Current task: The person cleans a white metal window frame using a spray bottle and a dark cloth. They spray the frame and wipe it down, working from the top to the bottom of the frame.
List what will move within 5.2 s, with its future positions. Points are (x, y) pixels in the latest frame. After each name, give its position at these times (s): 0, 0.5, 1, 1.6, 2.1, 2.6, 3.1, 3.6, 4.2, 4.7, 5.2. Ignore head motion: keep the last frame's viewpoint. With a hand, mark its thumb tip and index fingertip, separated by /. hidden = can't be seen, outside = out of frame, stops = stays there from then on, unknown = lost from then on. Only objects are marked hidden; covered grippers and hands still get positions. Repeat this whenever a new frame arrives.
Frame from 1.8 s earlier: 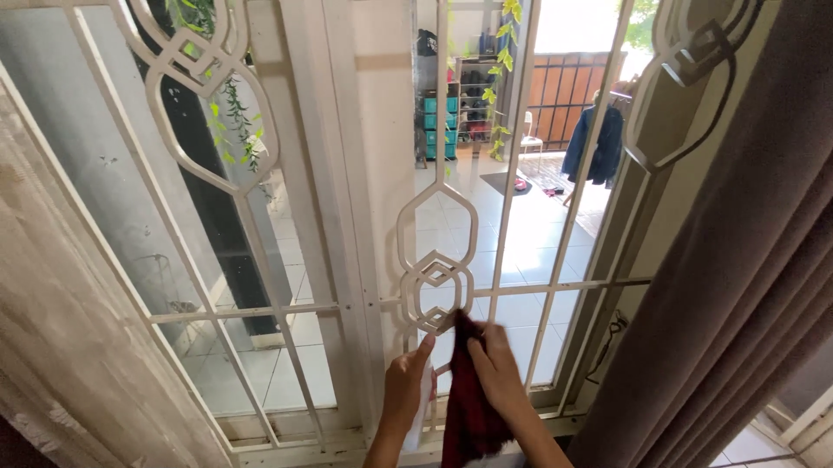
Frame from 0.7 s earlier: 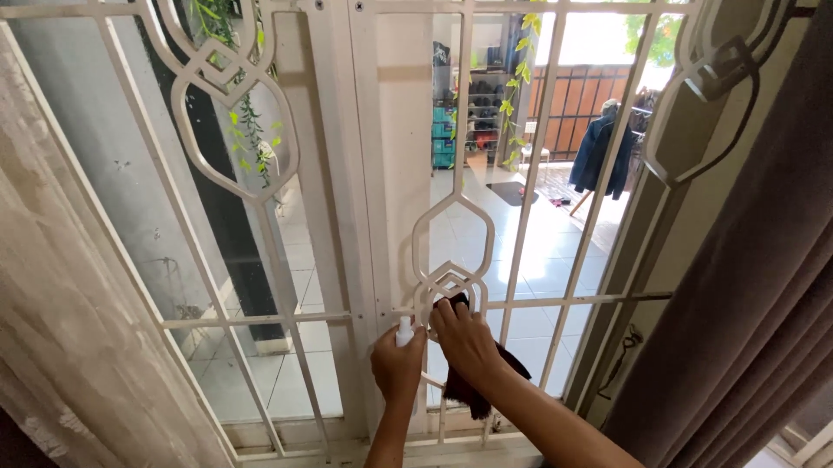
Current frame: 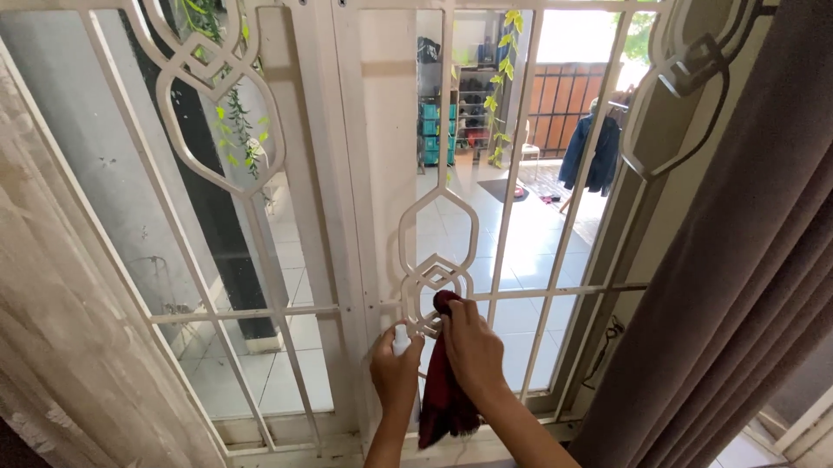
white spray bottle: (402, 369) (402, 371) (409, 377) (417, 375) (415, 370) (418, 372) (419, 381) (417, 380) (411, 383) stops
dark red cloth: (444, 383) (446, 404) (466, 369) (464, 360) (447, 371) (449, 376) (451, 383) (441, 383) (440, 391) (435, 387) (432, 391)
left hand: (418, 339)/(413, 323) (417, 342)/(414, 329) (422, 344)/(418, 331) (434, 335)/(430, 327) (431, 336)/(428, 325) (435, 336)/(430, 327) (435, 344)/(430, 333) (434, 345)/(431, 336) (426, 346)/(422, 337) stops
right hand: (445, 318)/(452, 308) (445, 355)/(449, 343) (459, 302)/(468, 313) (468, 292)/(465, 308) (464, 317)/(460, 341) (463, 316)/(456, 338) (460, 321)/(455, 341) (459, 322)/(453, 344) (451, 329)/(439, 346) (452, 334)/(442, 349) (443, 334)/(435, 350)

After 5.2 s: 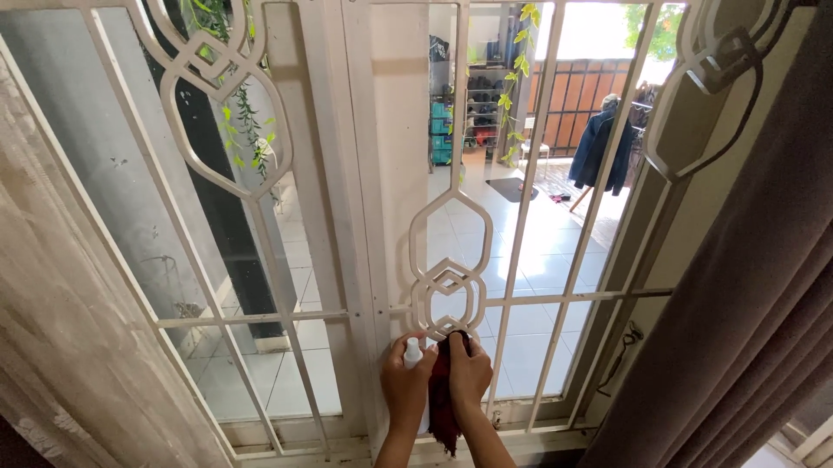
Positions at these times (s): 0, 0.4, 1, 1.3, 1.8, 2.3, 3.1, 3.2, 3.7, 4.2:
white spray bottle: (416, 385) (416, 385) (416, 382) (418, 384) (420, 389) (439, 403) (440, 432) (442, 433) (447, 431) (450, 428)
dark red cloth: (442, 396) (441, 392) (444, 403) (448, 392) (449, 401) (470, 405) (506, 414) (508, 416) (505, 423) (502, 426)
left hand: (433, 349)/(430, 339) (433, 349)/(428, 338) (431, 348)/(429, 338) (431, 348)/(427, 339) (435, 353)/(433, 344) (449, 353)/(452, 349) (463, 370)/(465, 409) (466, 371)/(469, 415) (459, 370)/(469, 407) (464, 366)/(474, 408)
right hand: (453, 337)/(445, 353) (462, 337)/(452, 334) (457, 339)/(445, 356) (447, 329)/(440, 329) (447, 338)/(443, 357) (470, 362)/(468, 346) (495, 388)/(476, 370) (496, 385)/(476, 368) (492, 387)/(473, 370) (487, 386)/(469, 367)

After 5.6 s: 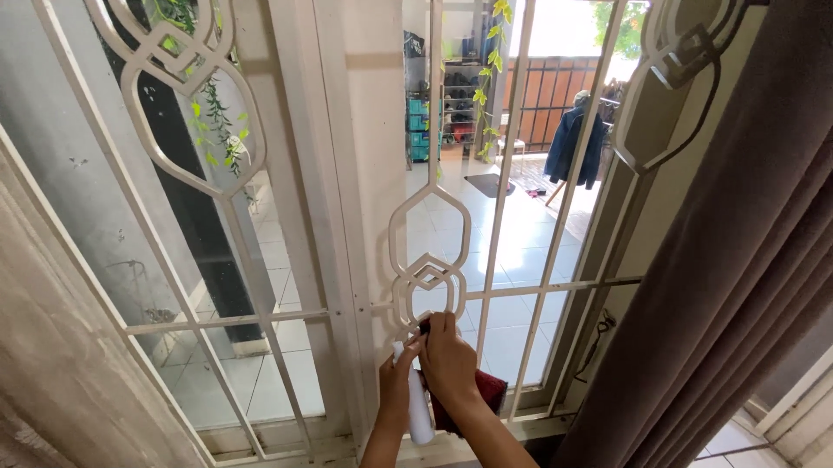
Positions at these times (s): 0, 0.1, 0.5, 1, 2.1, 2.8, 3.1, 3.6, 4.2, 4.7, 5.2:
white spray bottle: (416, 400) (416, 402) (414, 406) (410, 397) (395, 408) (406, 416) (403, 409) (394, 399) (389, 401) (378, 406) (382, 404)
dark red cloth: (466, 387) (465, 391) (461, 399) (433, 389) (422, 400) (430, 404) (448, 352) (438, 371) (427, 403) (430, 398) (445, 382)
left hand: (420, 346)/(428, 335) (422, 346)/(431, 337) (418, 347)/(428, 354) (414, 344)/(419, 341) (407, 364)/(405, 357) (425, 376)/(425, 365) (415, 364)/(416, 357) (402, 357)/(402, 350) (393, 357)/(389, 348) (384, 364)/(381, 357) (389, 363)/(385, 353)
right hand: (422, 334)/(432, 330) (425, 335)/(433, 333) (424, 343)/(431, 338) (430, 330)/(432, 333) (417, 337)/(417, 342) (442, 350)/(444, 361) (450, 321)/(467, 313) (442, 341)/(455, 350) (422, 374)/(439, 366) (391, 386)/(408, 371) (444, 351)/(466, 348)

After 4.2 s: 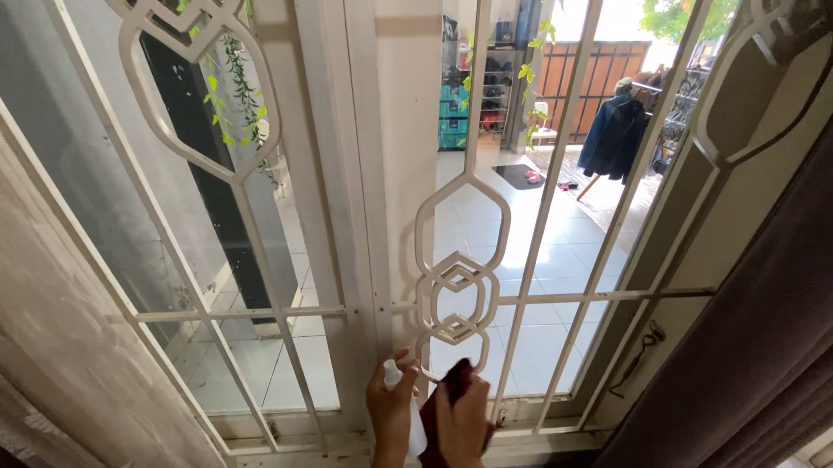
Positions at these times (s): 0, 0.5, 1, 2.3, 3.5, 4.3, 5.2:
white spray bottle: (409, 409) (396, 414) (401, 412) (419, 416) (415, 427) (426, 420) (441, 425)
dark red cloth: (449, 412) (452, 404) (470, 390) (499, 383) (438, 379) (498, 424) (494, 353)
left hand: (415, 362)/(410, 351) (404, 368)/(401, 359) (410, 368)/(406, 356) (436, 374)/(429, 363) (424, 381)/(418, 370) (437, 378)/(432, 370) (453, 378)/(448, 372)
right hand: (445, 381)/(464, 372) (411, 388)/(429, 373) (471, 357)/(494, 354) (455, 395)/(445, 365) (427, 388)/(433, 362) (516, 407)/(520, 382) (506, 337)/(515, 335)

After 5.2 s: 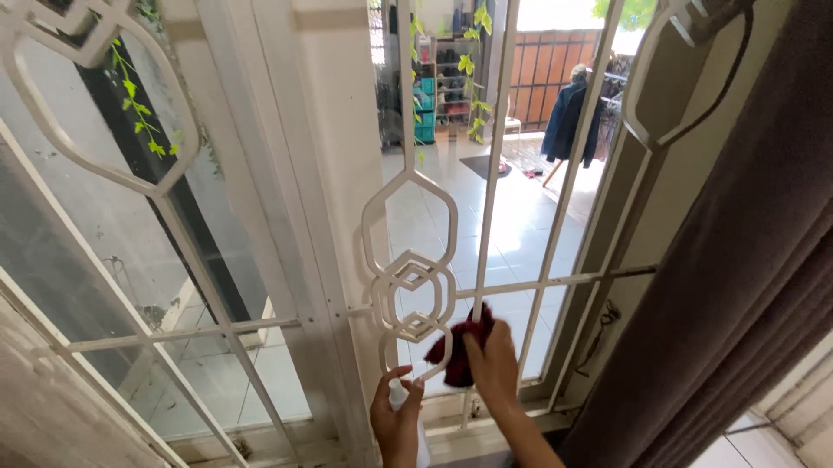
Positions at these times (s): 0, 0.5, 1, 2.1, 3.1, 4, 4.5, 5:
white spray bottle: (410, 425) (424, 417) (427, 432) (453, 449) outside (473, 461) (475, 464) outside
dark red cloth: (459, 347) (460, 362) (454, 409) (516, 340) (510, 366) (521, 406) (563, 358) (551, 382)
left hand: (419, 376)/(414, 371) (434, 374)/(429, 367) (434, 391)/(431, 385) (462, 417)/(457, 407) (475, 434)/(470, 427) (478, 426)/(474, 418) (479, 431)/(475, 424) (465, 438)/(460, 430)
right hand: (470, 331)/(480, 328) (461, 355)/(484, 349) (455, 401)/(475, 396) (524, 338)/(539, 333) (518, 362)/(526, 356) (538, 401)/(551, 385) (559, 356)/(581, 347) (535, 380)/(551, 368)

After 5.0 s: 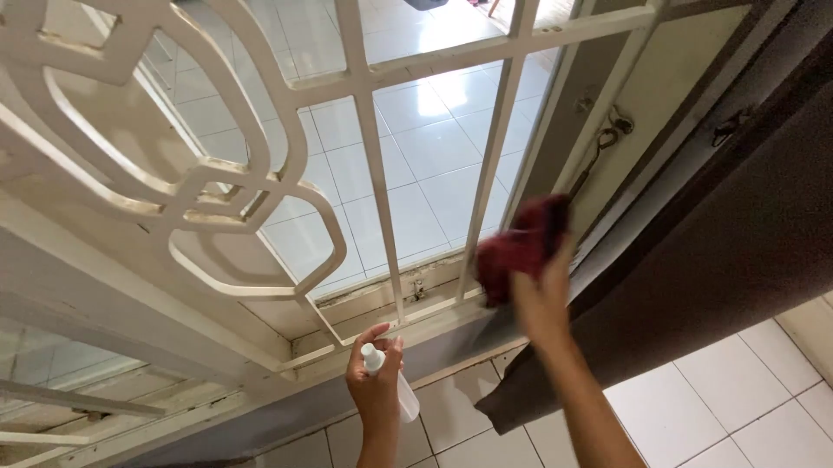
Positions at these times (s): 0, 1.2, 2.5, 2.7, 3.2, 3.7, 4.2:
white spray bottle: (394, 385) (356, 439) (306, 467) (300, 467) (310, 462) (314, 450) (314, 431)
dark red cloth: (521, 248) (450, 318) (344, 349) (341, 349) (372, 341) (413, 325) (411, 323)
left hand: (398, 343)/(391, 332) (335, 389)/(344, 401) (279, 435)/(300, 429) (272, 434)/(295, 434) (290, 416)/(319, 434) (298, 387)/(322, 427) (301, 379)/(321, 415)
right hand: (496, 249)/(520, 225) (408, 327)/(435, 306) (296, 369)/(305, 350) (299, 379)/(301, 368) (324, 359)/(323, 323) (384, 337)/(391, 311) (383, 338)/(388, 313)

